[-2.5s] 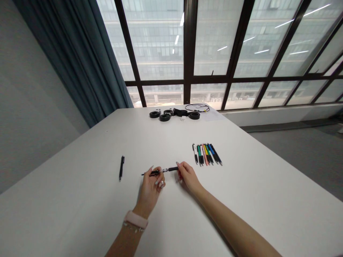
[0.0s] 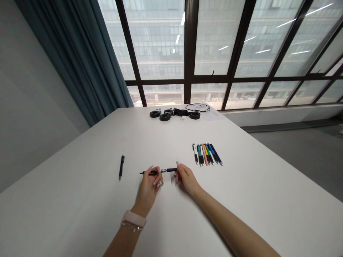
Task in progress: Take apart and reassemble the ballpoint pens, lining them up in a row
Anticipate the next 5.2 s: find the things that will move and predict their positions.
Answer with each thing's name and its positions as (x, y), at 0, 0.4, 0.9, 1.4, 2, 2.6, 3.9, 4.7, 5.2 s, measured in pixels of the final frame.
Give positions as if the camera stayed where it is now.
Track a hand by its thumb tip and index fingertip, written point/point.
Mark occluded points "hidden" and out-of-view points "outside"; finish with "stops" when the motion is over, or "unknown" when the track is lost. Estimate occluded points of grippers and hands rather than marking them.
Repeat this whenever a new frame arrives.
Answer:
black and clear ballpoint pen: (161, 171) (159, 171) (160, 171) (159, 172) (159, 172) (182, 157) (195, 152) stops
left hand: (155, 166)/(160, 172) (153, 166)/(157, 171) (155, 166)/(158, 172) (155, 166)/(157, 173) (152, 164)/(156, 173) (153, 165)/(158, 163) (157, 165)/(153, 176) (160, 168)/(159, 179) (161, 169)/(159, 178)
right hand: (177, 164)/(177, 176) (177, 165)/(178, 176) (177, 163)/(180, 175) (175, 165)/(178, 178) (171, 175)/(170, 170) (186, 160)/(184, 157) (183, 166)/(184, 171) (186, 160)/(191, 168) (186, 160)/(191, 168)

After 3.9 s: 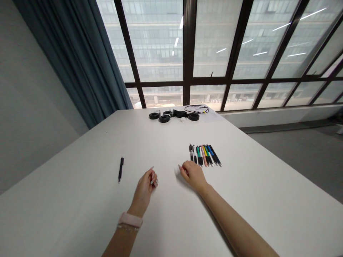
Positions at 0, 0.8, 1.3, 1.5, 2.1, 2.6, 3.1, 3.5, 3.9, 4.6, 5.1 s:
black ballpoint pen (barrel): (121, 169) (121, 169) (121, 169) (121, 169) (121, 169) (130, 168) (130, 168) (140, 163) (162, 169) (167, 169) (168, 171)
left hand: (155, 167)/(152, 177) (159, 170)/(158, 181) (160, 170)/(158, 180) (160, 171)/(158, 181) (131, 171)/(127, 172) (132, 172)/(123, 176) (131, 174)/(126, 179) (140, 170)/(136, 174) (160, 175)/(157, 179) (168, 178)/(163, 184) (161, 174)/(160, 183)
right hand: (181, 167)/(183, 172) (184, 161)/(190, 170) (185, 162)/(190, 170) (185, 161)/(190, 170) (193, 161)/(197, 169) (193, 161)/(198, 170) (192, 161)/(197, 170) (189, 162)/(193, 171) (183, 163)/(187, 171) stops

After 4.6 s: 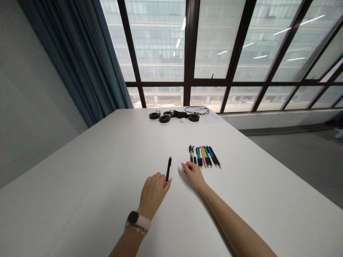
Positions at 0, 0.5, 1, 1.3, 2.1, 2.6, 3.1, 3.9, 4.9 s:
black ballpoint pen (barrel): (168, 170) (170, 172) (170, 171) (170, 172) (165, 164) (155, 174) stops
left hand: (169, 179)/(164, 185) (163, 175)/(161, 184) (158, 175)/(157, 183) (160, 175)/(158, 184) (164, 173)/(165, 177) (167, 171)/(162, 184) (165, 170)/(161, 186) (163, 170)/(162, 184) (163, 169)/(161, 183)
right hand: (183, 164)/(187, 172) (184, 165)/(188, 173) (172, 179)/(177, 185) (165, 184)/(172, 181) (178, 167)/(177, 180) (172, 172)/(173, 185) (169, 178)/(172, 183) (171, 178)/(172, 184) (168, 182)/(169, 177)

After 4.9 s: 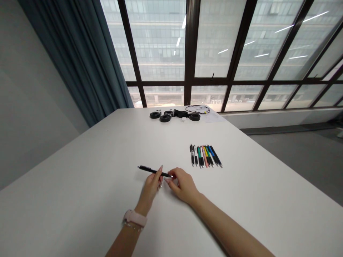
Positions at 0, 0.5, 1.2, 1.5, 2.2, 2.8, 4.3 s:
left hand: (162, 168)/(160, 182) (162, 168)/(161, 181) (161, 167)/(160, 180) (161, 167)/(160, 180) (161, 167)/(165, 174) (161, 167)/(165, 175) (158, 172)/(154, 183)
right hand: (168, 181)/(168, 176) (168, 181)/(169, 176) (171, 178)/(170, 180) (171, 178)/(169, 178) (172, 179)/(170, 182) (172, 180)/(171, 184) (174, 175)/(176, 179)

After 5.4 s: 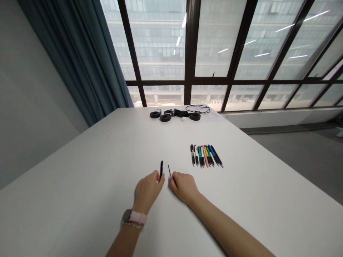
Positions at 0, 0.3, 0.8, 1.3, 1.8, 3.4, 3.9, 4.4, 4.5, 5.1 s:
small silver pen tip cone: hidden hidden hidden (173, 170) (172, 177) (173, 177) (173, 177) (173, 177) (173, 177) hidden
left hand: (162, 175)/(158, 181) (164, 175)/(162, 177) (163, 175)/(161, 177) (156, 169)/(154, 178) (153, 169)/(152, 177) (154, 169)/(152, 177) (154, 169)/(152, 177) (165, 175)/(160, 172) (163, 176)/(159, 178) (161, 176)/(157, 181)
right hand: (172, 178)/(174, 181) (174, 172)/(175, 177) (172, 175)/(170, 177) (176, 172)/(174, 169) (173, 177)/(174, 175) (189, 160)/(187, 160) (191, 161)/(186, 159) (189, 161)/(184, 159) (189, 160)/(186, 160) (168, 181)/(165, 171)

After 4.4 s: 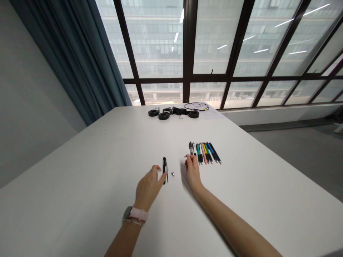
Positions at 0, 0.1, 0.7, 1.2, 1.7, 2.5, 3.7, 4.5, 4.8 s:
black ballpoint pen (barrel): (165, 170) (164, 171) (160, 172) (158, 172) (155, 171) hidden (135, 164) (134, 165) (148, 164)
thin pen ink refill: (167, 172) (167, 172) (168, 172) (168, 168) (165, 169) (161, 176) (161, 175) (160, 173) (165, 172)
left hand: (165, 173)/(160, 170) (164, 174)/(159, 176) (161, 174)/(157, 179) (160, 173)/(156, 179) (157, 171)/(154, 180) unknown
right hand: (188, 158)/(183, 157) (189, 158)/(186, 158) (168, 179)/(165, 169) (166, 181)/(163, 172) (166, 181)/(161, 175) (171, 181)/(163, 173) (171, 179)/(168, 177) (170, 178)/(167, 174) (171, 175)/(167, 169)

